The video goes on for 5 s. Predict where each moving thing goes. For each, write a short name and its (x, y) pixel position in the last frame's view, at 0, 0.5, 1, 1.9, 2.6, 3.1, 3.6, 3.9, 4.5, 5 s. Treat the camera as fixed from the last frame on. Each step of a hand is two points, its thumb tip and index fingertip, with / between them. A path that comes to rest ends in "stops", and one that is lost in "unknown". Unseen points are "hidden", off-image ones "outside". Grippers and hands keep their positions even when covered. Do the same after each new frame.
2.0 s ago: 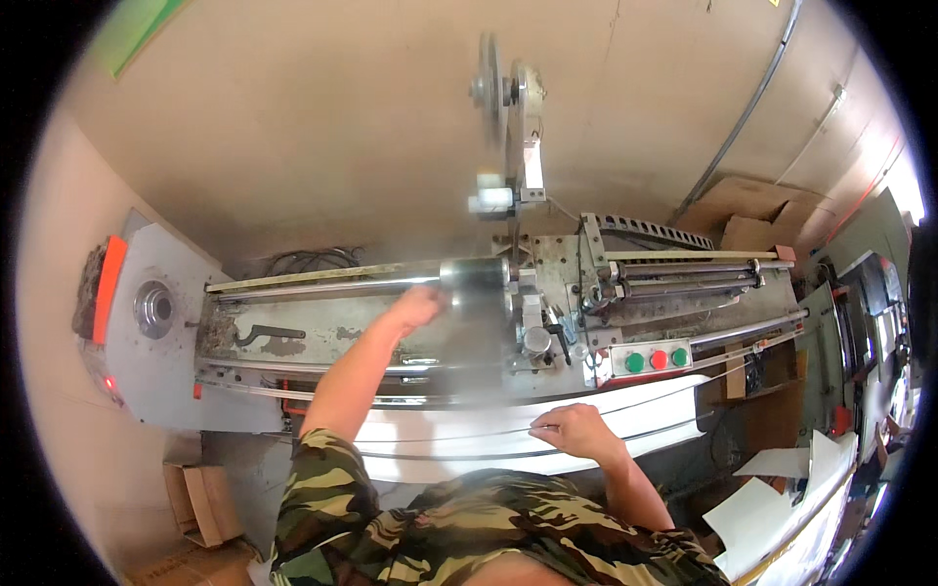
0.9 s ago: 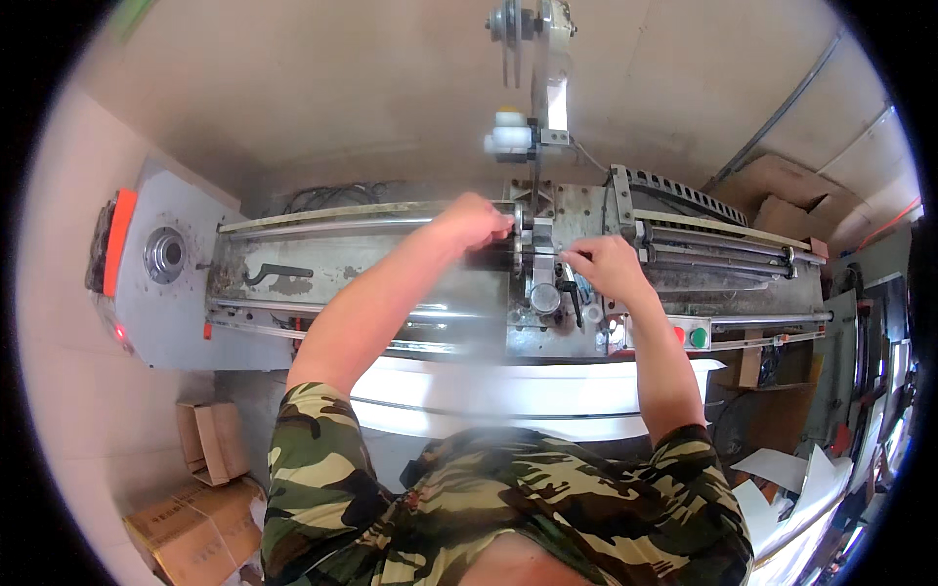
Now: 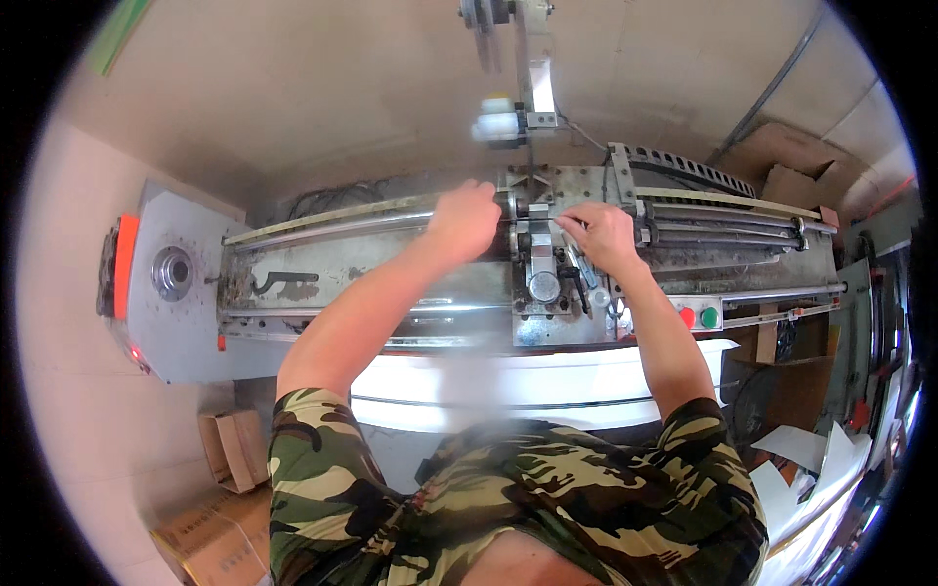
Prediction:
long thin metal rod: (557, 220) (568, 213) (564, 224) (539, 197) stops
left hand: (486, 223)/(481, 224) (489, 220)/(481, 213) (494, 258)/(492, 223) (483, 246)/(492, 220) (496, 235)/(499, 222) (460, 237)/(465, 228) (411, 235)/(413, 221) (406, 231)/(408, 217) (394, 337)/(340, 304) (375, 360)/(330, 352)
right hand: (563, 221)/(563, 217) (579, 213)/(591, 216) (579, 225)/(583, 222) (698, 322)/(720, 305) (584, 382)/(592, 381) (569, 411)/(574, 413) (596, 396)/(600, 393) (594, 396)/(597, 391) (510, 314)/(396, 321) (492, 316)/(390, 336)

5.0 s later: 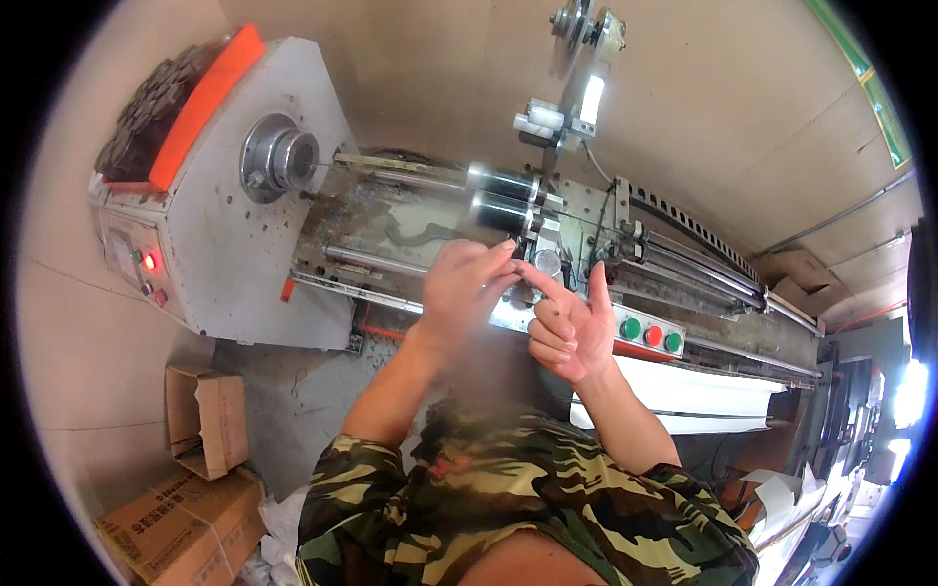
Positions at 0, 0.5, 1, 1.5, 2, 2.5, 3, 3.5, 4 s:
left hand: (513, 274)/(512, 246) (504, 282)/(512, 267) (506, 282)/(509, 252) (506, 288)/(512, 265) (478, 269)/(480, 249) (379, 236)/(377, 231) (340, 166)/(346, 170) (328, 162)/(336, 166) (367, 180)/(370, 169)
right hand: (601, 263)/(518, 263) (595, 267)/(510, 269) (607, 271)/(519, 271) (600, 276)/(511, 279) (613, 272)/(521, 271) (525, 298)/(524, 299) (517, 274)/(516, 251) (517, 269)/(516, 252) (509, 273)/(514, 260)

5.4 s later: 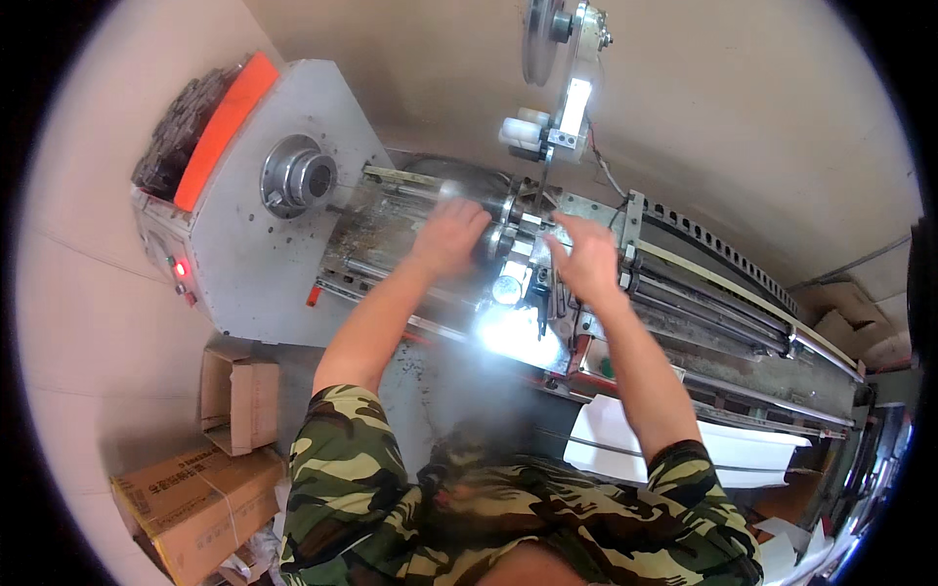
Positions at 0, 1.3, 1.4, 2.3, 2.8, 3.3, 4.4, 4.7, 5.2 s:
left hand: (474, 240)/(485, 220) (479, 234)/(493, 219) (480, 234)/(494, 220) (483, 242)/(495, 224) (482, 241)/(497, 226) (487, 250)/(499, 221) (446, 222)/(463, 197) (449, 222)/(467, 197) (452, 223)/(474, 200)
right hand: (542, 242)/(549, 226) (568, 346)/(595, 311) (544, 300)/(576, 267) (521, 240)/(552, 233) (522, 241)/(554, 235) (526, 242)/(556, 235) (531, 245)/(560, 239) (535, 245)/(565, 240) (543, 245)/(571, 240)

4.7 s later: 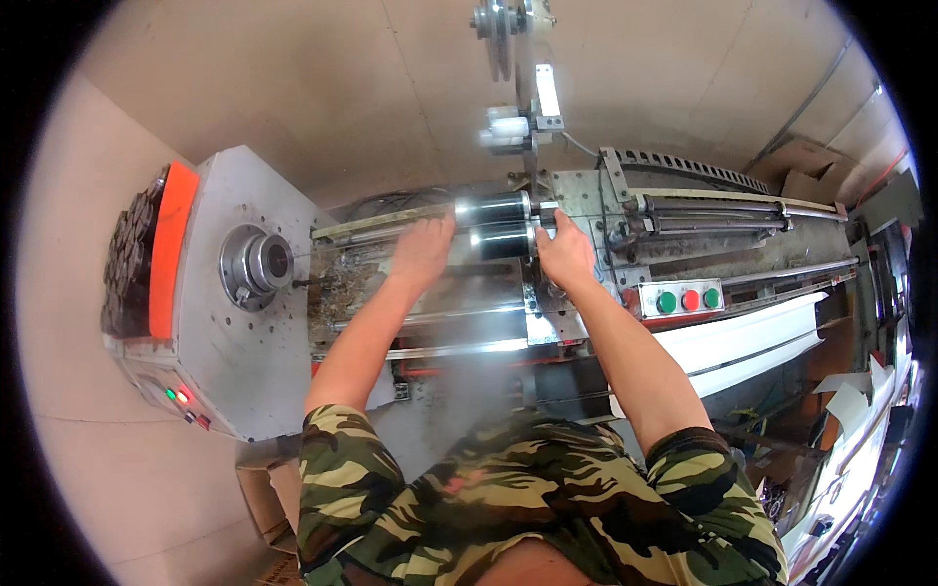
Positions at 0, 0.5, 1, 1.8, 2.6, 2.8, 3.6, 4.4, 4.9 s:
left hand: (440, 240)/(449, 208) (444, 240)/(457, 207) (439, 242)/(452, 211) (444, 242)/(458, 211) (448, 241)/(463, 210) (450, 242)/(465, 211) (456, 243)/(472, 212) (468, 242)/(480, 210) (478, 241)/(488, 210)
right hand: (540, 229)/(563, 213) (546, 226)/(567, 211) (545, 230)/(563, 211) (550, 230)/(566, 211) (551, 228)/(566, 213) (551, 227)/(567, 212) (554, 226)/(566, 210) (562, 227)/(575, 214) (570, 226)/(579, 213)

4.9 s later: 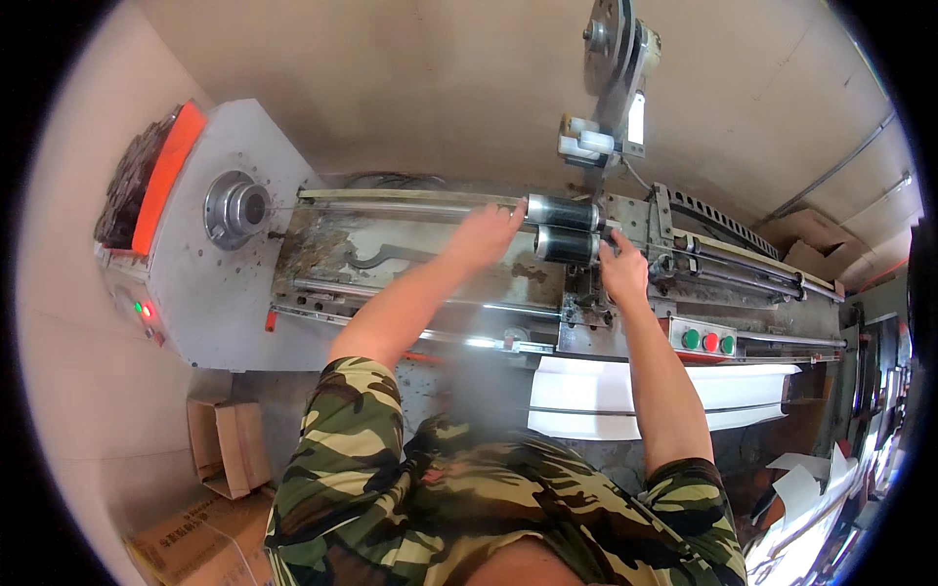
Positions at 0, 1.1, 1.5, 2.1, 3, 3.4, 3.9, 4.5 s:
left hand: (499, 231)/(519, 201) (509, 231)/(522, 204) (493, 231)/(509, 205) (492, 230)/(507, 204) (498, 226)/(513, 199) (494, 224)/(509, 198) (488, 225)/(500, 206) (494, 229)/(506, 208)
right hand: (603, 244)/(614, 232) (603, 243)/(614, 233) (595, 242)/(601, 231) (589, 246)/(594, 234) (594, 242)/(591, 241) (591, 244)/(587, 241) (586, 256)/(588, 234) (595, 260)/(592, 238)

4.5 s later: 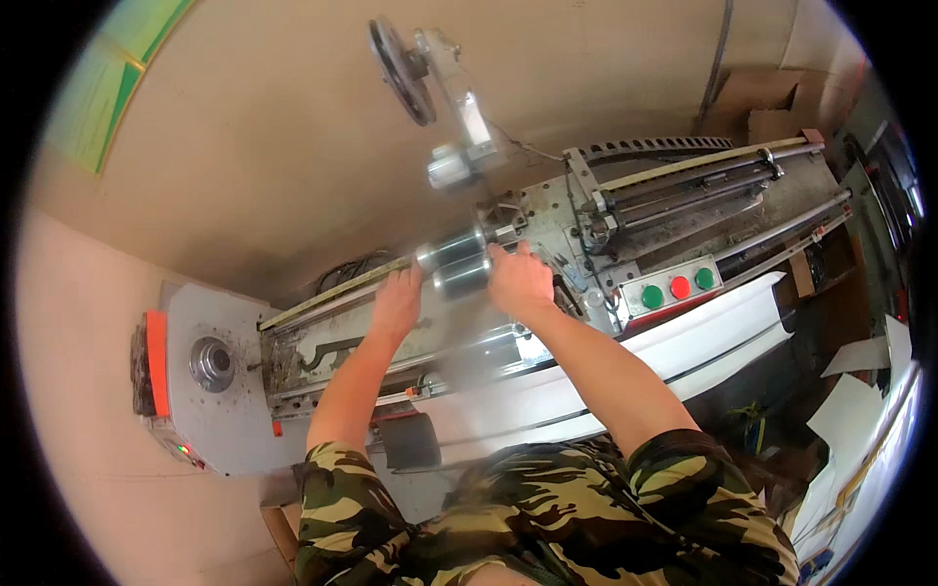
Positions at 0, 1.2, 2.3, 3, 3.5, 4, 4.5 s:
left hand: (412, 286)/(415, 263) (423, 293)/(425, 265) (430, 291)/(432, 261) (426, 284)/(430, 251) (435, 282)/(438, 247) (456, 272)/(457, 243) (478, 260)/(477, 234)
right hand: (501, 274)/(494, 253) (506, 260)/(501, 248) (510, 258)/(505, 246) (514, 259)/(508, 250) (514, 254)/(509, 243) (565, 254)/(575, 234) (534, 375)/(545, 360)

